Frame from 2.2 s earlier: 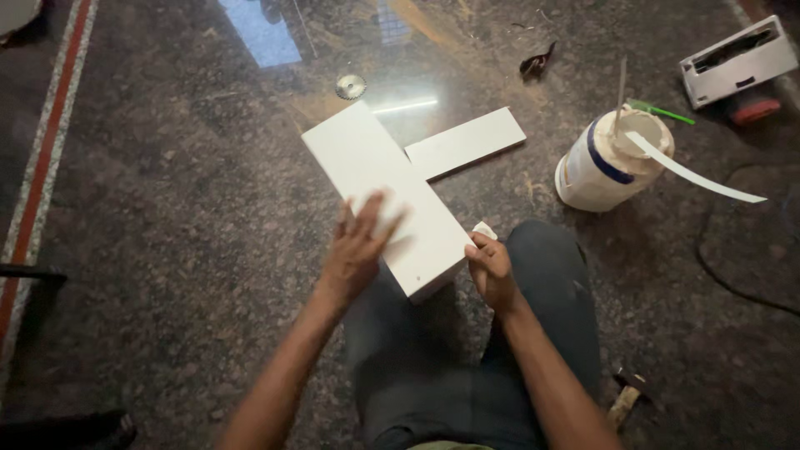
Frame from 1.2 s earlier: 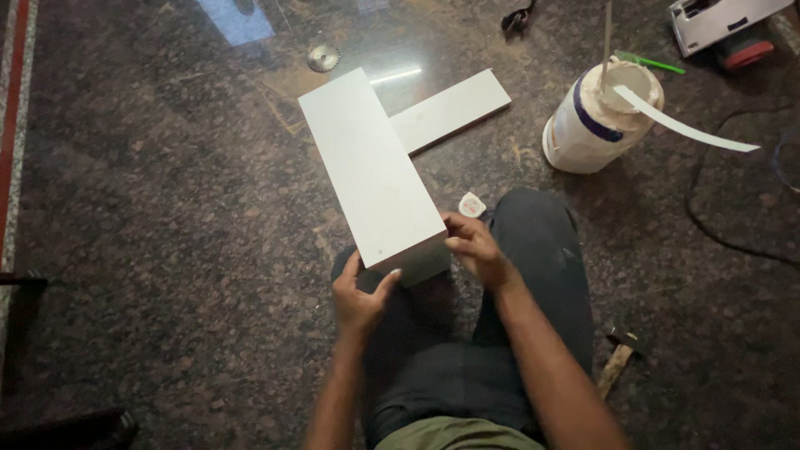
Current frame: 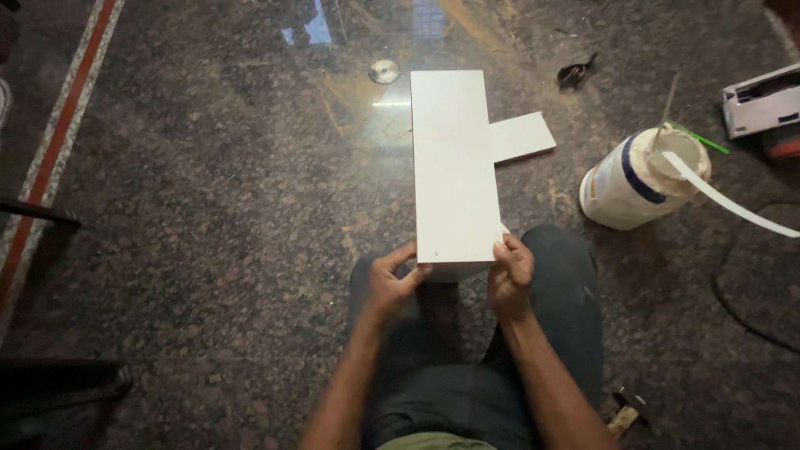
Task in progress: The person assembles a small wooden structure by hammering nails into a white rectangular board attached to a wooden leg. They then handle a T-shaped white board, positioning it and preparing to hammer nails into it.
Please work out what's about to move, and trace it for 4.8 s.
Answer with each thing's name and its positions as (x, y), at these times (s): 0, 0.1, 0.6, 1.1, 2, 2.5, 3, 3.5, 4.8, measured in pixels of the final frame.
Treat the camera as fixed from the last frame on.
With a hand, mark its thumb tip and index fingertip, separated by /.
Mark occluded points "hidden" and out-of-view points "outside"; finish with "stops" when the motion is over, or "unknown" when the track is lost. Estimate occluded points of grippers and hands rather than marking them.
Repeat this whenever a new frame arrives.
white board with attached wooden leg: (455, 166) (451, 167) (463, 175) (445, 173) (423, 179) (429, 178) (424, 174) (424, 173) (415, 172)
wooden-handled hammer: (624, 419) (624, 419) (624, 419) (624, 419) (624, 419) (624, 419) (624, 419) (661, 365) (495, 206)
left hand: (428, 268)/(425, 246) (417, 260)/(421, 234) (444, 193)/(445, 208) (430, 192)/(429, 206) (414, 195)/(415, 207) (416, 194)/(414, 205) (410, 198)/(410, 208) (412, 200)/(414, 208) (394, 188)/(394, 198)
right hand: (502, 246)/(485, 238) (497, 249)/(482, 242) (488, 275)/(476, 262) (487, 260)/(475, 256) (478, 252)/(465, 251) (481, 251)/(468, 251) (613, 400)/(635, 424) (627, 394)/(647, 413) (542, 257)/(535, 233)

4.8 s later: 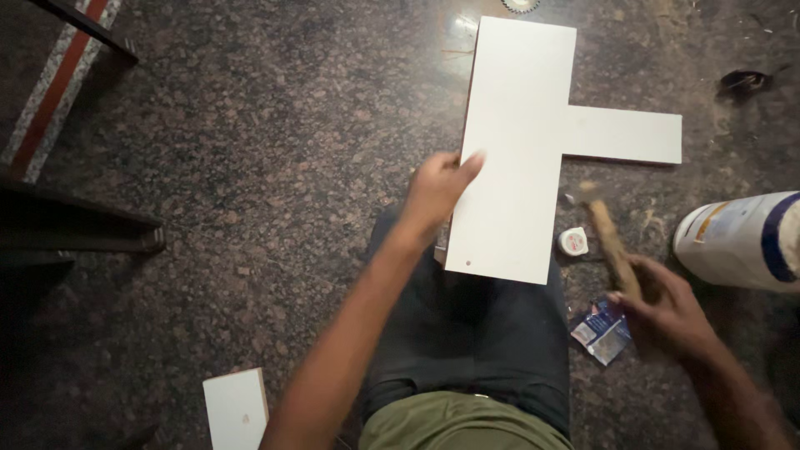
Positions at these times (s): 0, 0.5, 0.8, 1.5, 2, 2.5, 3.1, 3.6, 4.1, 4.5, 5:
wooden-handled hammer: (612, 250) (573, 246) (569, 238) (569, 235) (573, 209) (566, 232) (625, 237) (642, 247) (575, 230) (575, 210) (579, 184)
left hand: (482, 160)/(472, 165) (504, 127)/(480, 147) (503, 126)/(477, 149) (505, 134)/(469, 134) (517, 79)/(482, 105) (506, 78)/(483, 116) (468, 279)/(464, 239) (455, 258)/(459, 228) (514, 97)/(487, 123) (513, 100)/(479, 129) (510, 102)/(479, 133)
right hand: (608, 298)/(610, 264) (576, 265)/(544, 243) (572, 253)/(545, 235) (569, 251)/(547, 231) (574, 222)/(550, 203) (568, 242)/(542, 237) (642, 270)/(633, 239) (649, 287)/(642, 253) (573, 252)/(554, 235) (577, 232)/(563, 221) (574, 200)/(558, 197)

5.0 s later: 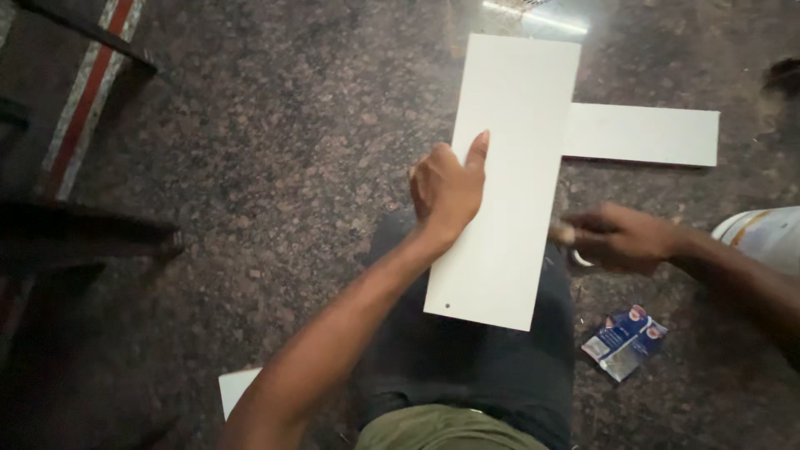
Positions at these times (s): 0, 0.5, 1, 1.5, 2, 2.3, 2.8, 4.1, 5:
white board with attached wooden leg: (502, 179) (501, 181) (495, 184) (499, 183) (493, 179) (496, 185) (504, 184) (499, 200) (507, 193)
wooden-handled hammer: (562, 233) (557, 272) (553, 260) (640, 296) outside outside outside stops
left hand: (487, 138)/(457, 166) (485, 129)/(457, 165) (475, 135)/(457, 173) (435, 274)/(454, 261) (445, 312)/(441, 272) (445, 316)/(442, 283) (443, 320)/(443, 283) (432, 307)/(430, 291) (436, 321)/(438, 287)
right hand: (564, 239)/(551, 229) (564, 250)/(556, 246) (567, 262)/(562, 265) (655, 318)/(641, 318) outside outside (630, 329)/(619, 329) (524, 244)/(504, 262) (532, 242)/(510, 253)

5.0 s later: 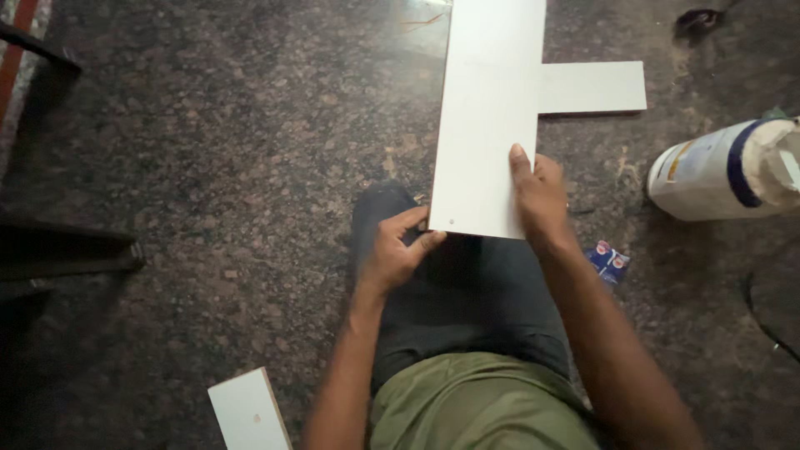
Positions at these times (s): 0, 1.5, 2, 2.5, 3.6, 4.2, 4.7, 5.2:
white board with attached wooden leg: (490, 105) (486, 102) (486, 103) (486, 106) (478, 117) (481, 124) (457, 155) (456, 140)
left hand: (445, 234)/(440, 207) (444, 233)/(442, 207) (443, 225)/(438, 203) (452, 228)/(444, 209) (436, 238)/(430, 213) (425, 172)/(421, 171) (438, 145)/(433, 167) (441, 131)/(441, 151)
right hand: (518, 147)/(498, 167) (511, 230)/(510, 212) (508, 231)/(508, 215) (504, 230)/(505, 214) (506, 235)/(514, 237) (514, 250)/(516, 251) (489, 260)/(488, 246) (488, 249)/(486, 227)

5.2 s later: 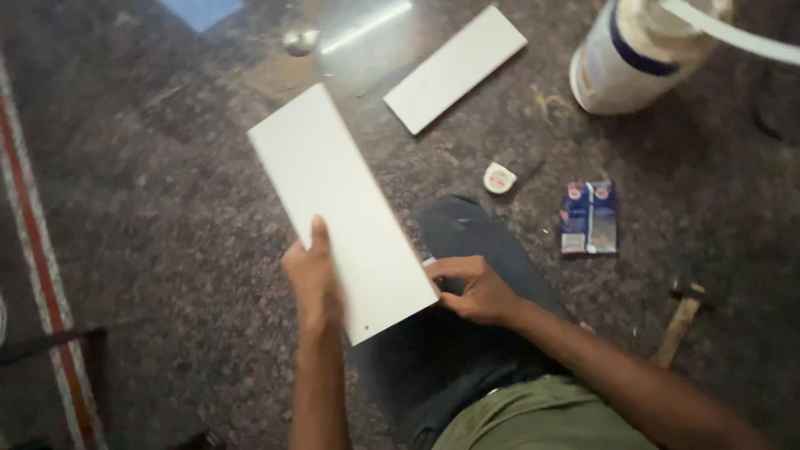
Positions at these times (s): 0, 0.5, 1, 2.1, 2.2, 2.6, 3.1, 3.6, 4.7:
white board with attached wooden leg: (341, 212) (336, 187) (338, 181) (329, 176) (330, 176) (337, 174) (335, 178) (339, 168) (336, 177)
left hand: (318, 218)/(337, 227) (308, 200)/(327, 212) (308, 195)/(327, 205) (300, 191)/(321, 207) (302, 190)/(322, 206) (308, 195)/(303, 193) (312, 202)/(297, 196) (323, 201)/(275, 177) (405, 237)/(410, 229)
right hand: (433, 294)/(420, 274) (587, 238)/(594, 232) (634, 299)/(695, 314) (623, 332)/(667, 320) (619, 332)/(658, 327) (595, 286)/(621, 281) (526, 211)/(533, 202) (519, 205)/(527, 202) (427, 238)/(428, 206)

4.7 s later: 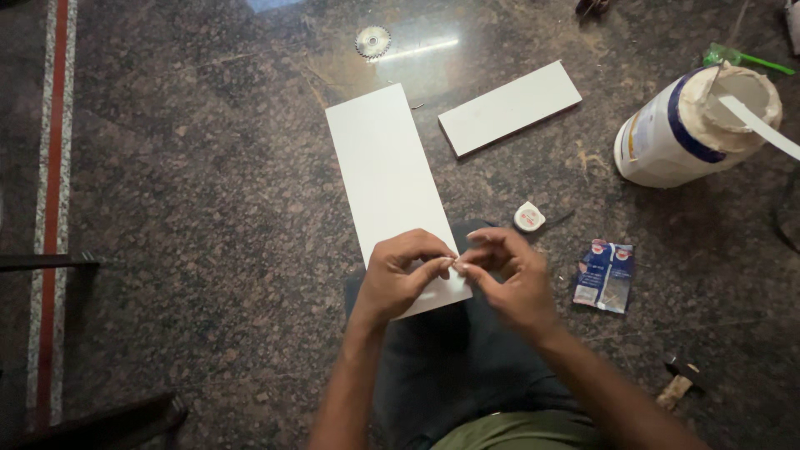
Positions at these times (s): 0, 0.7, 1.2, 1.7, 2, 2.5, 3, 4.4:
small metal nail: (454, 262) (453, 277) (446, 273) (452, 275) (452, 275) (448, 277) (448, 279) hidden
left hand: (447, 261)/(452, 255) (449, 281)/(450, 272) (441, 276)/(446, 266) (451, 282)/(452, 273) (450, 281)/(451, 272) (444, 281)/(448, 275) (447, 284)/(448, 274) (314, 321)/(320, 315)
right hand: (465, 266)/(470, 238) (466, 276)/(457, 265) (466, 272)/(457, 263) (464, 272)/(455, 263) (463, 270)/(454, 262) (464, 271)/(456, 265) (466, 271)/(456, 265) (418, 240)/(420, 228)

